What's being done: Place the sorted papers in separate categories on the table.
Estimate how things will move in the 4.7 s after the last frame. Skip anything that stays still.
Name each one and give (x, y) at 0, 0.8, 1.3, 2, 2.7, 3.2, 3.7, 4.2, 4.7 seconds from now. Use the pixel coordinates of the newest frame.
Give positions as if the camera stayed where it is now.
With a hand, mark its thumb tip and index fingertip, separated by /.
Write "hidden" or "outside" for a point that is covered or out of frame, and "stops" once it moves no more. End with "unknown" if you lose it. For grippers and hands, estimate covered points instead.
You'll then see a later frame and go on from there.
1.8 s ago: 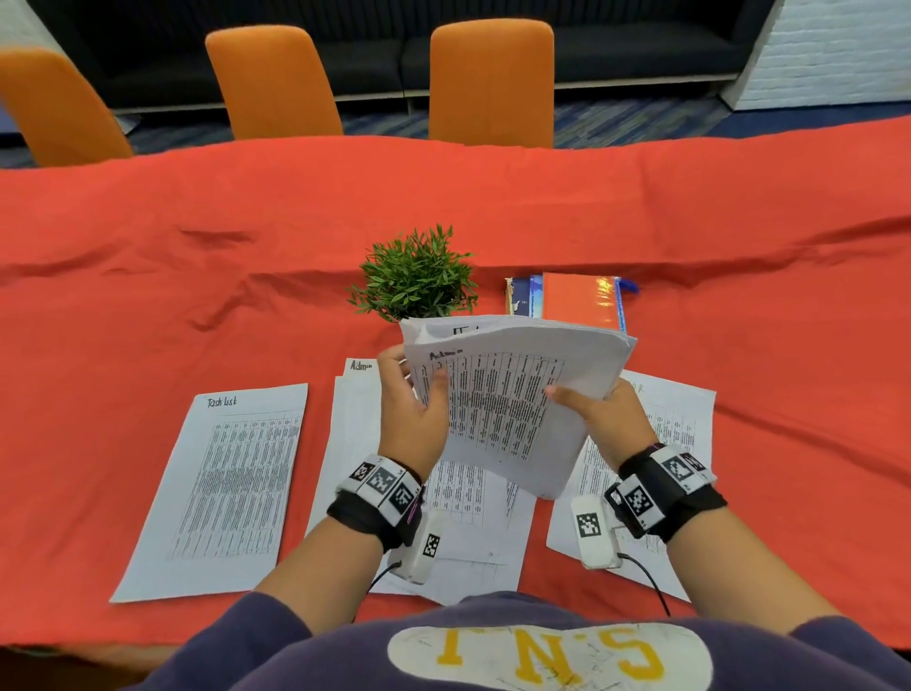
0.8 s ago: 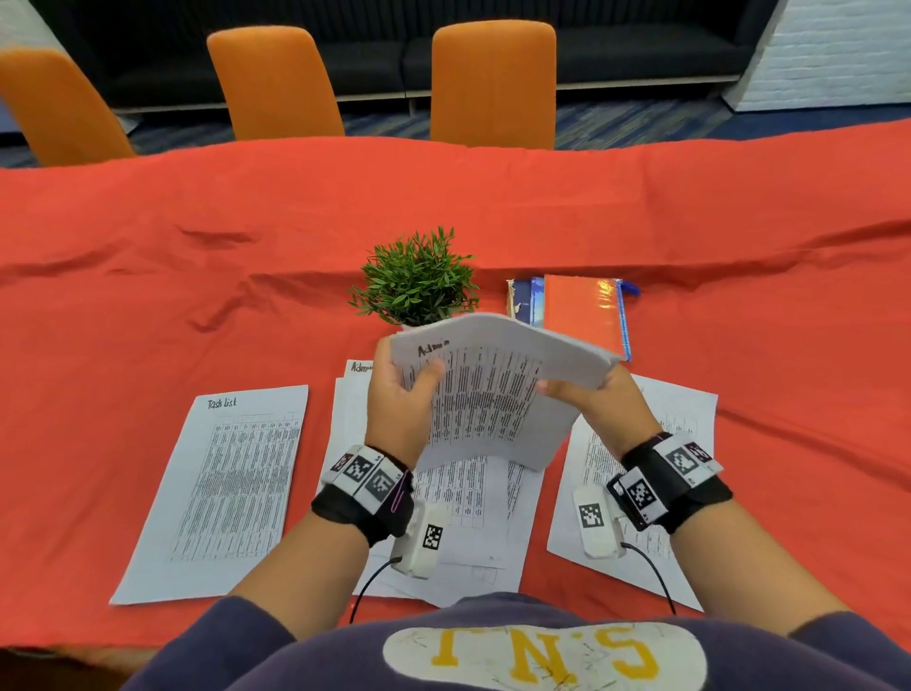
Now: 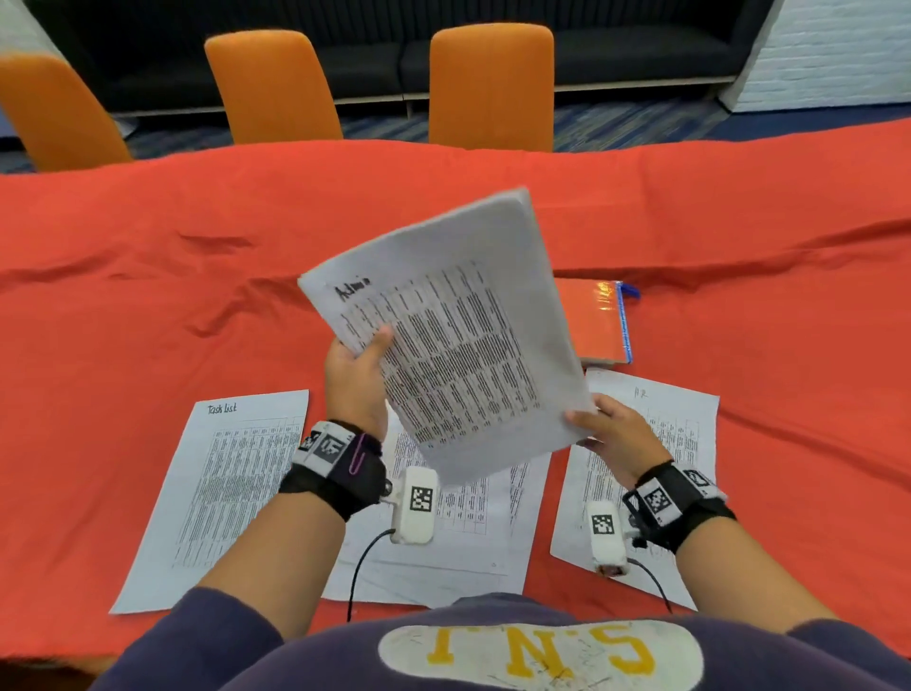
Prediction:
paper stack headed Admin: (453, 342) (504, 406) (497, 431) (499, 429) (486, 390) (430, 370) (422, 404) (331, 380) (220, 478)
left hand: (391, 326)/(381, 309) (394, 412)/(393, 386) (413, 420)/(399, 409) (424, 419)/(411, 410) (411, 365)/(404, 358) (358, 349)/(357, 331) (357, 406)/(355, 396) (255, 408)/(257, 406) (162, 484)/(162, 477)
right hand: (562, 415)/(564, 405) (577, 410)/(580, 390) (574, 432)/(578, 409) (579, 441)/(582, 417) (526, 362)/(524, 370) (480, 375)/(483, 359) (463, 427)/(459, 410) (381, 407)/(379, 387) (275, 479)/(286, 481)

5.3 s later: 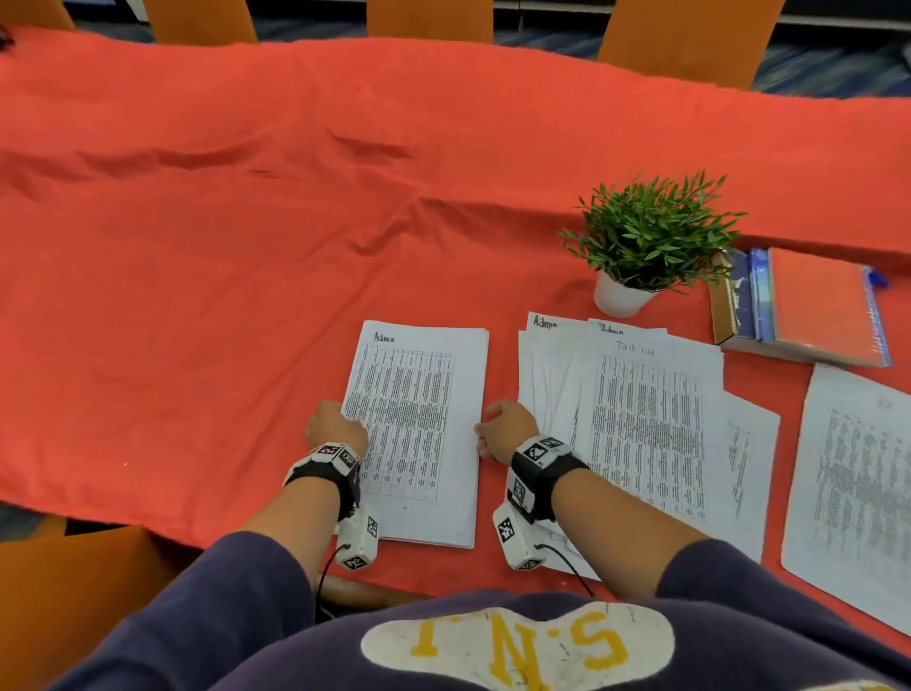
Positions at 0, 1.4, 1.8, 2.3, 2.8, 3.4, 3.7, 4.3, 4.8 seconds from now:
bundle of assorted printed sheets: (643, 435) (828, 463) (823, 434) (815, 443) (762, 443) (769, 441) (789, 435) (862, 460) (854, 496)
printed sheet headed HR: (857, 492) (857, 492) (857, 492) (857, 492) (824, 494) (900, 484) (838, 419) (752, 437) (784, 479)
left hand: (351, 425)/(340, 414) (564, 438)/(554, 423) (591, 413)/(593, 411) (710, 414)/(686, 410) (664, 428)/(651, 411) (671, 429)/(655, 406) (698, 429)/(700, 414) (734, 447)/(718, 437) (641, 486)/(585, 430)
right hand: (479, 428)/(482, 417) (882, 476)/(882, 453) (847, 430)/(836, 421) (825, 439)/(841, 426) outside outside outside (868, 486)/(872, 456) (908, 524)/(901, 496)

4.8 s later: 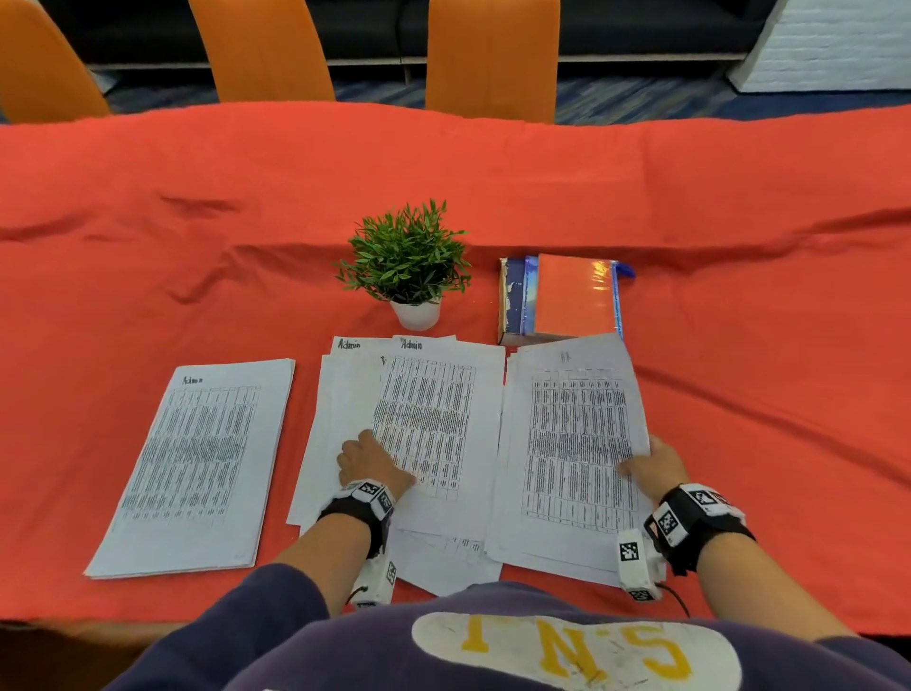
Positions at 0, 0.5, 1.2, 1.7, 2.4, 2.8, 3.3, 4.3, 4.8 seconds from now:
bundle of assorted printed sheets: (572, 456) (572, 458) (543, 441) (540, 455) (548, 453) (564, 443) (552, 445) (532, 428) (503, 450)
single printed sheet headed Admin: (434, 427) (444, 431) (519, 426) (536, 447) (545, 445) (560, 439) (548, 441) hidden hidden
printed sheet with red heading: hidden hidden hidden (440, 446) (442, 461) (434, 435) (437, 438) (503, 424) (500, 450)
left hand: (415, 480)/(368, 436) (393, 428)/(391, 432) (470, 439)/(443, 416) (438, 459)/(411, 429) (431, 479)/(395, 455) (394, 429)/(373, 434) (384, 449)/(386, 446) (431, 413)/(429, 389) (429, 436)/(433, 426)
right hand: (622, 473)/(624, 450) (612, 464)/(618, 445) (584, 441)/(577, 422) (582, 464)/(584, 440) (593, 465)/(596, 440) (598, 457)/(603, 437) (592, 459)/(594, 433) (596, 429)/(598, 404) (568, 396)/(546, 416)

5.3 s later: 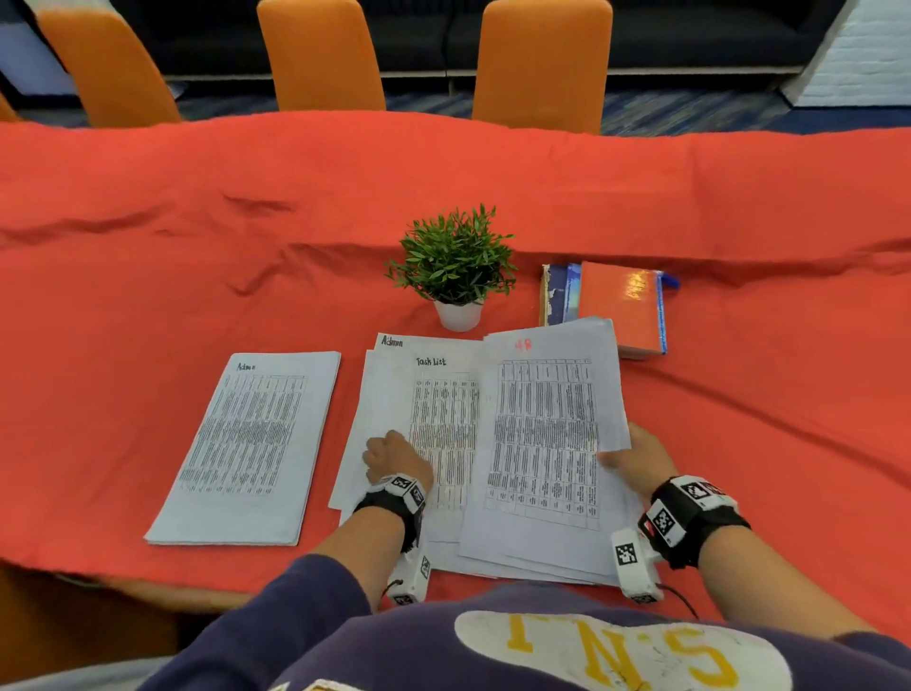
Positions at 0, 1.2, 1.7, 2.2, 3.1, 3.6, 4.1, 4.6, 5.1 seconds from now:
bundle of assorted printed sheets: (548, 449) (553, 451) (550, 450) (549, 452) (615, 426) (551, 419) (531, 447) (548, 455) (546, 449)
printed sheet with red heading: (548, 445) (553, 448) (550, 450) (549, 449) (613, 426) hidden hidden hidden hidden
printed sheet headed Task List: (434, 442) (449, 439) (438, 440) (439, 437) (461, 371) (552, 419) (525, 444) (531, 450) (529, 441)
printed sheets with faint Task List heading: hidden hidden hidden hidden hidden (414, 398) (414, 398) (437, 431) (431, 442)
left hand: (420, 464)/(399, 443) (427, 438)/(430, 441) (411, 457)/(410, 442) (404, 458)/(411, 437) (395, 368)/(402, 369) (472, 395)/(468, 390) (453, 431)/(439, 401) (429, 450)/(397, 429) (401, 442)/(393, 435)
right hand: (599, 458)/(596, 428) (610, 465)/(609, 439) (605, 467)/(604, 440) (603, 466)/(602, 440) (663, 447)/(669, 425) (600, 424)/(588, 412) (577, 457)/(577, 432) (595, 464)/(596, 443) (591, 456)/(595, 435)

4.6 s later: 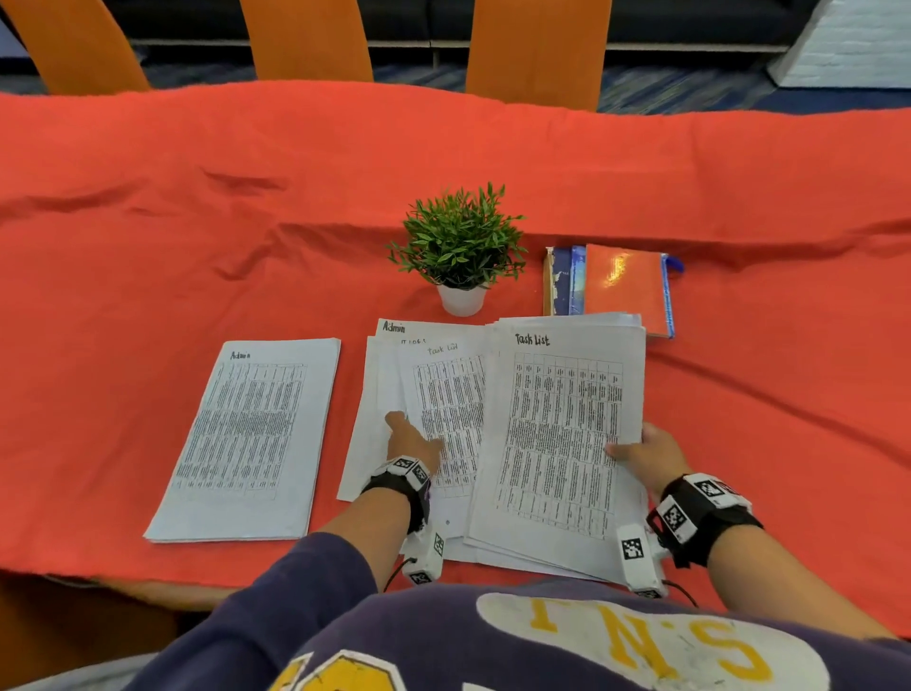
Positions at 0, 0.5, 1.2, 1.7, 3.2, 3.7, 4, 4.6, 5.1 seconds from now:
bundle of assorted printed sheets: (561, 442) (559, 436) (572, 416) (563, 387) (573, 438) (572, 437) (571, 433) (572, 429) (600, 417)
printed sheet headed Task List: (561, 442) (559, 436) (572, 416) hidden hidden hidden hidden hidden hidden
printed sheets with faint Task List heading: (448, 420) (442, 431) (441, 402) (497, 379) (572, 429) (572, 429) (568, 429) (569, 424) (599, 412)
printed sheets headed IT Log: hidden hidden hidden hidden (433, 434) (436, 435) (438, 435) (432, 427) (418, 396)
left hand: (440, 439)/(405, 418) (409, 431)/(400, 424) (385, 406)/(397, 402) (419, 370)/(412, 337) (402, 458)/(381, 429) (410, 461)/(370, 431) (393, 448)/(385, 429) (378, 430)/(367, 415) (353, 390)/(361, 389)
right hand: (609, 450)/(609, 429) (605, 442)/(607, 421) (615, 423)/(615, 400) (617, 399)/(616, 373) (615, 448)/(619, 422) (616, 448)/(619, 424) (613, 445)/(619, 423) (614, 439)/(620, 417) (644, 429)/(651, 407)

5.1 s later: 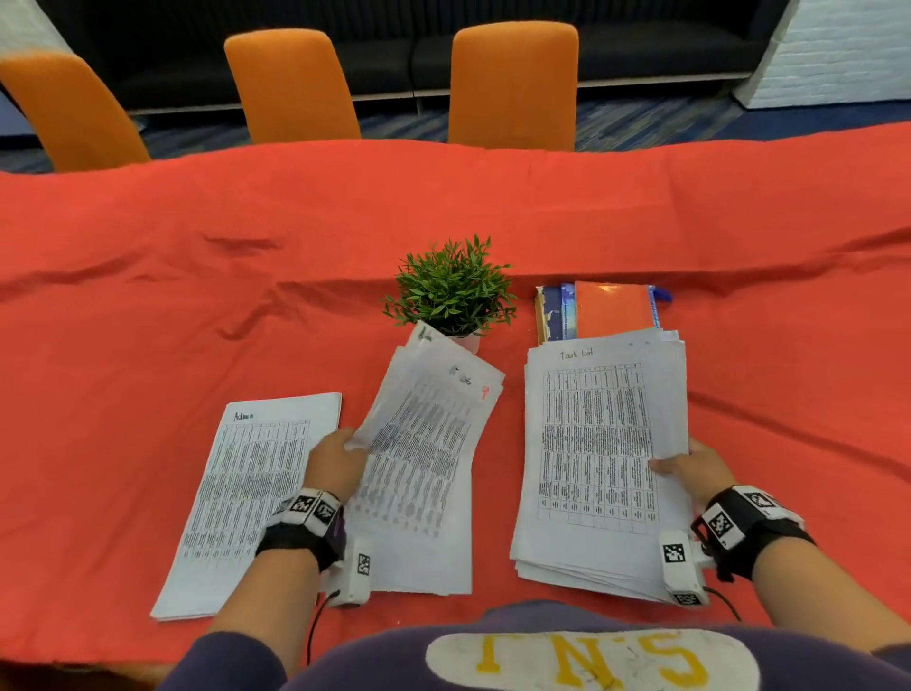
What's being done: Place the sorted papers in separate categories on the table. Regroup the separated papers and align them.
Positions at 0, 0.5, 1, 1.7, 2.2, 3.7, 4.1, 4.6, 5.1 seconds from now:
bundle of assorted printed sheets: (604, 456) (553, 447) (547, 442) (542, 411) (547, 405) (554, 424) (549, 424) stops
printed sheets headed IT Log: (420, 449) (514, 445) (545, 437) (542, 411) (547, 405) (554, 424) (549, 424) stops
left hand: (355, 449)/(364, 446) (449, 429)/(452, 415) (486, 431)/(484, 414) (482, 397)/(466, 373) (489, 385)/(487, 372) (471, 434)/(464, 413) (455, 391)/(447, 408) (438, 384)/(444, 406) (435, 382)/(438, 398)
right hand: (648, 467)/(653, 443) (617, 446)/(610, 424) (614, 400)/(591, 411) (582, 404)/(588, 376) (581, 420)/(585, 393) (617, 432)/(626, 416) (619, 437)/(627, 414) (637, 413)/(638, 368) (652, 405)/(626, 366)

